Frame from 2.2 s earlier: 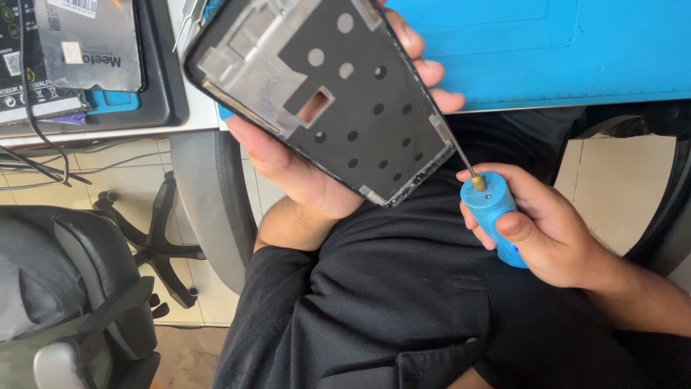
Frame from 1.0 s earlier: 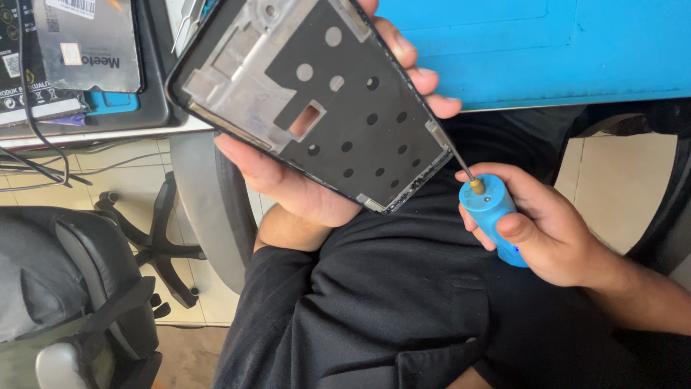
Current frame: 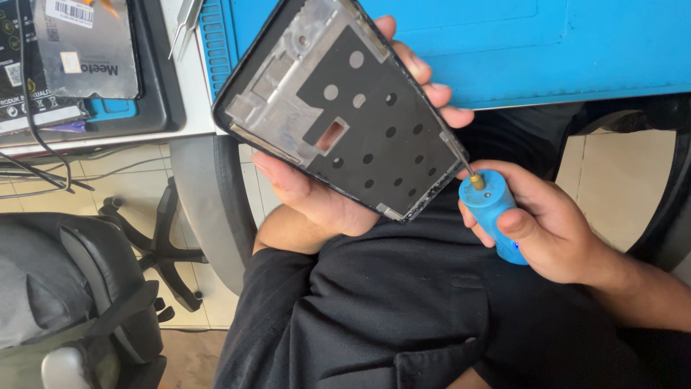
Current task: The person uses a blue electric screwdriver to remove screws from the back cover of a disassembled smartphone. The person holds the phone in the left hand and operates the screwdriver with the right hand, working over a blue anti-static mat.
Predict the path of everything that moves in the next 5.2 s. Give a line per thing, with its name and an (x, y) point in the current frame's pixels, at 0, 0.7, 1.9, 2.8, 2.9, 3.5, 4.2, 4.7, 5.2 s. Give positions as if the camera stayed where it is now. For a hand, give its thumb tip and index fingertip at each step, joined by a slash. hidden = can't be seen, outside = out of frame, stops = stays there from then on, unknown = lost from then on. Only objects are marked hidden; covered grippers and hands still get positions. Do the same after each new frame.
black and silver smartphone frame: (345, 111) (359, 114) (385, 127) (394, 128) (393, 128) (395, 130) (388, 126) (393, 131) (408, 137)
left hand: (246, 167)/(378, 58) (261, 173)/(391, 56) (292, 164)/(431, 65) (309, 160)/(447, 65) (304, 158)/(446, 62) (308, 161)/(447, 59) (290, 124)/(429, 29) (296, 126)/(438, 35) (328, 115)/(458, 62)
right hand: (509, 217)/(462, 176) (509, 215)/(460, 176) (512, 216)/(466, 172) (518, 213)/(471, 173) (517, 214)/(471, 172) (517, 213)/(471, 172) (516, 213)/(469, 171) (516, 214)/(472, 170) (525, 211)/(480, 165)

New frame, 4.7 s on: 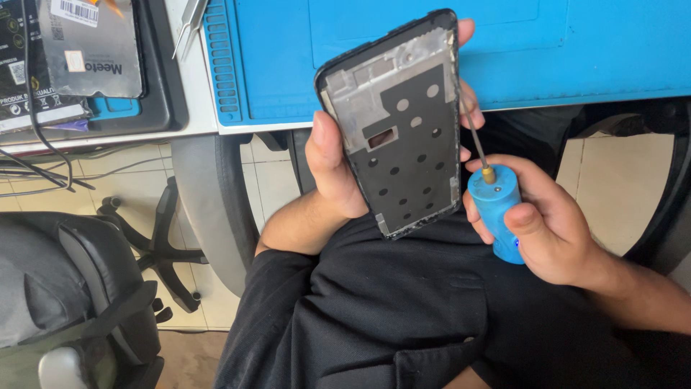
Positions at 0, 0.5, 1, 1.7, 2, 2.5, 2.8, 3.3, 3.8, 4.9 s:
black and silver smartphone frame: (395, 130) (410, 135) (419, 145) (398, 28) (342, 38) (389, 50) (430, 61) (475, 58) (475, 58) hidden
blue electric screwdriver: (499, 207) (506, 203) (522, 193) (579, 159) (569, 158) (570, 164) (570, 159) (549, 174) (519, 186) (602, 122)
left hand: (300, 124)/(440, 36) (331, 112)/(459, 62) (338, 81)/(486, 79) outside (303, 29)/(273, 5) (353, 74)/outside (368, 92)/(313, 21) (449, 122)/(487, 97) (396, 138)/(399, 122) unknown
right hand: (519, 213)/(475, 170) (527, 211)/(482, 165) (536, 201)/(501, 150) (561, 167)/(556, 114) (551, 166)/(548, 115) (562, 167)/(549, 125) (554, 171)/(546, 124) (537, 203)/(524, 145) (515, 217)/(492, 166) (550, 148)/(592, 74)

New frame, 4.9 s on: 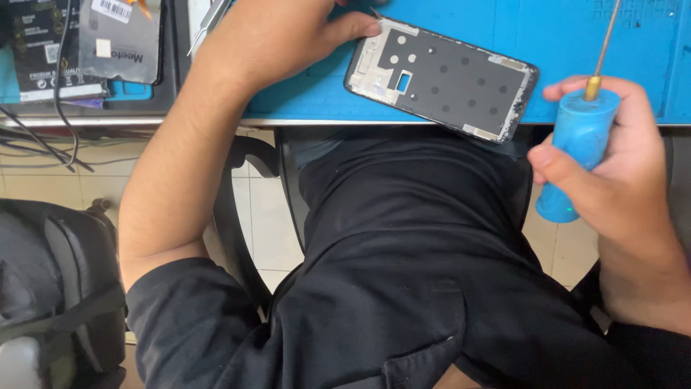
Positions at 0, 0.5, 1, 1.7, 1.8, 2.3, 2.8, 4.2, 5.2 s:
black and silver smartphone frame: hidden (447, 76) (455, 80) (331, 115) (300, 132) (344, 161) (350, 158) (364, 169) (371, 178)
blue electric screwdriver: (580, 135) (557, 131) (570, 126) (486, 178) (477, 192) (471, 218) (470, 218) (473, 210) (474, 202)
right hand: (538, 156)/(570, 97) (501, 148)/(554, 94) (516, 144)/(568, 84) (469, 198)/(477, 133) (491, 193)/(455, 149) (479, 220)/(442, 186) (475, 221)/(441, 183) (475, 220)/(453, 169) (466, 217)/(457, 162)

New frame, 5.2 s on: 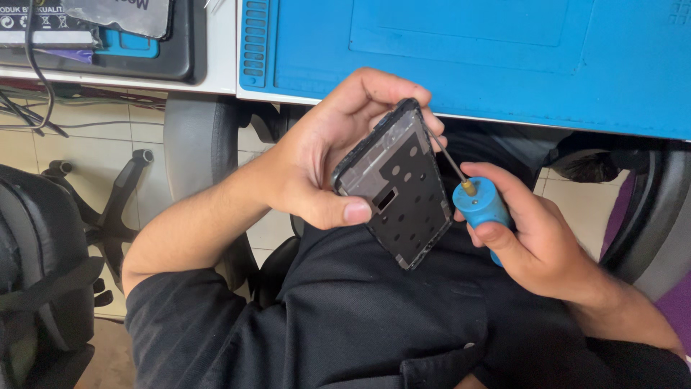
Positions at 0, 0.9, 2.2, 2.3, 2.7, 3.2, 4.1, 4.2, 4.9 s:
black and silver smartphone frame: (397, 184) (390, 192) (321, 169) (322, 169) (338, 149) (509, 81) (522, 81) stops
blue electric screwdriver: (484, 212) (493, 213) (487, 214) (488, 215) (522, 207) (563, 200) (538, 185) (537, 185) (556, 186)
left hand: (366, 215)/(410, 104) (356, 177)/(421, 102) (316, 55)/(416, 139) (319, 56)/(417, 140) (277, 85)/(374, 30) (425, 136)/(426, 19) (433, 126)/(453, 113) (435, 125)/(457, 111) unknown
right hand: (477, 227)/(469, 168) (488, 223)/(470, 169) (483, 227)/(463, 172) (483, 228)/(464, 172) (521, 220)/(497, 161) (552, 222)/(543, 152) (528, 210)/(514, 134) (529, 210)/(515, 136) (547, 201)/(535, 136)

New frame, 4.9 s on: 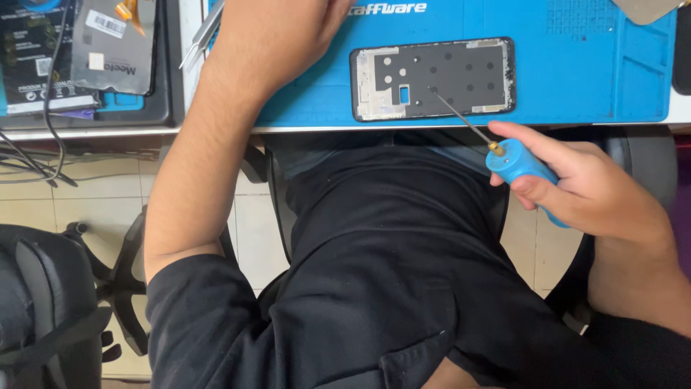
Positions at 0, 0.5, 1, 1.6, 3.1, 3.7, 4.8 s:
black and silver smartphone frame: (433, 79) (433, 79) (433, 79) (430, 66) (355, 198) (359, 198) (359, 190)
blue electric screwdriver: (520, 169) (515, 175) (526, 163) (581, 145) (469, 224) (471, 221) (459, 217)
right hand: (513, 183)/(495, 129) (510, 191)/(488, 136) (520, 177)/(497, 128) (596, 138)/(555, 92) (466, 232)/(434, 200) (468, 231)/(442, 188) (454, 233)/(431, 194)

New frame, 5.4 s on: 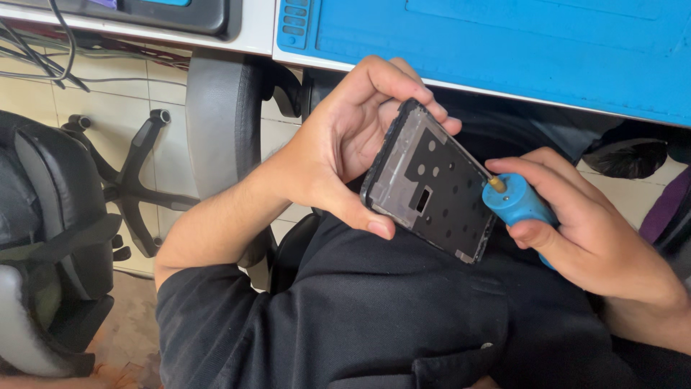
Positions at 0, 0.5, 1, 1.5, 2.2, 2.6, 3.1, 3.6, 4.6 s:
black and silver smartphone frame: (434, 184) (426, 183) (430, 186) (421, 180) (431, 183) (418, 178) (421, 176) (426, 171) (421, 176)
left hand: (386, 228)/(412, 108) (381, 223)/(406, 108) (386, 230)/(413, 114) (379, 233)/(400, 115) (392, 238)/(410, 121) (375, 227)/(395, 108) (382, 222)/(407, 106) (395, 224)/(418, 109) (385, 221)/(408, 107)

